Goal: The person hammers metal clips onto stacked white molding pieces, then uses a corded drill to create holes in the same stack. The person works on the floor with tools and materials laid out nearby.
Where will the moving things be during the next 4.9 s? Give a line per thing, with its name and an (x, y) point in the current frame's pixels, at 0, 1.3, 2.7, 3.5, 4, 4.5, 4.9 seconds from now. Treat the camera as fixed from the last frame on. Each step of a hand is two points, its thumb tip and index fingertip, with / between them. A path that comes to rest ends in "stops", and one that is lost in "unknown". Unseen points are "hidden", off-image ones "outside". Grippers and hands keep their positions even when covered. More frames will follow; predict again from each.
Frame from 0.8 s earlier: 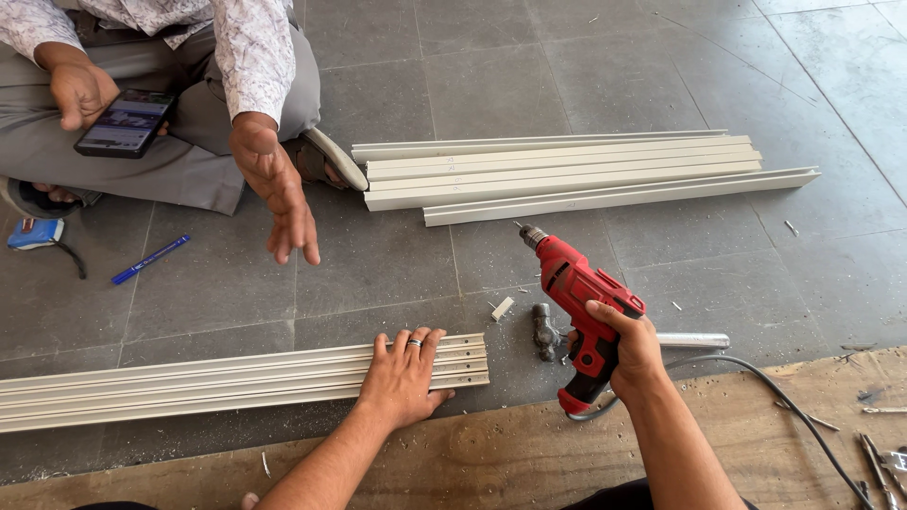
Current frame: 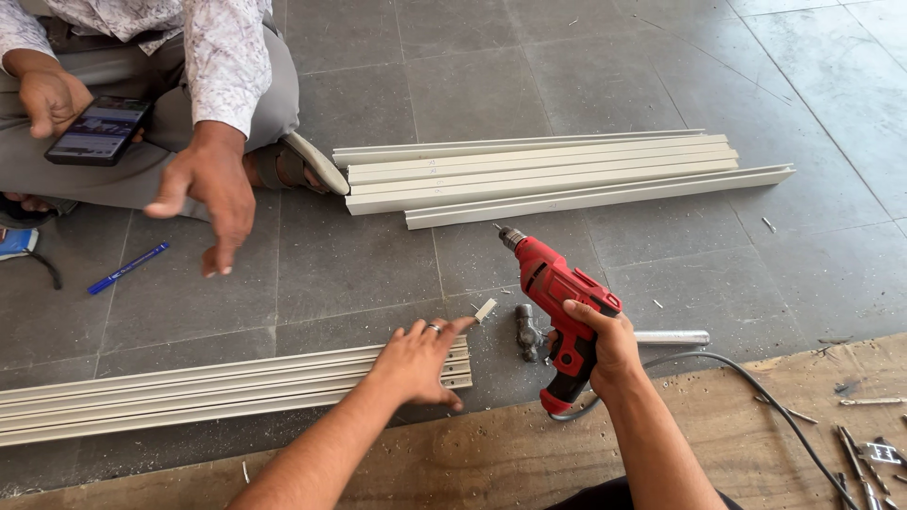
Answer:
red corded drill: (564, 295) (563, 300) (538, 297) (560, 346) (532, 367) stops
left hand: (458, 410)/(465, 320) (459, 409)/(434, 322) (445, 394)/(426, 315) (453, 393)/(429, 337) stops
right hand: (569, 304)/(570, 298) (568, 302)/(566, 290) (556, 296)/(549, 293) (554, 376)/(568, 321) (523, 400)/(524, 334) (525, 398)/(534, 339) (530, 398)/(535, 337)

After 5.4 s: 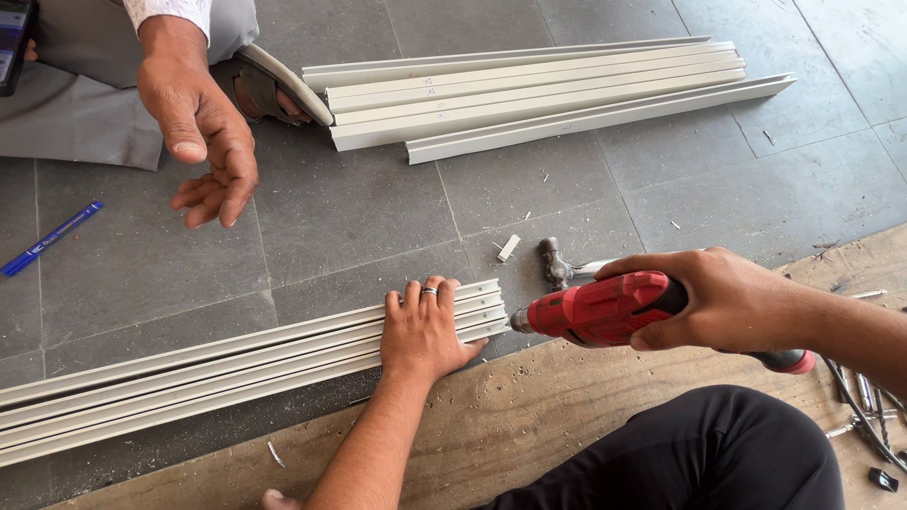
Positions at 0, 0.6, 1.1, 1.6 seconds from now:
red corded drill: (618, 309) (602, 300) (594, 293) (607, 302)
right hand: (625, 350)/(599, 274) (605, 340)/(576, 270) (577, 306)/(587, 284) (590, 320)/(597, 299)

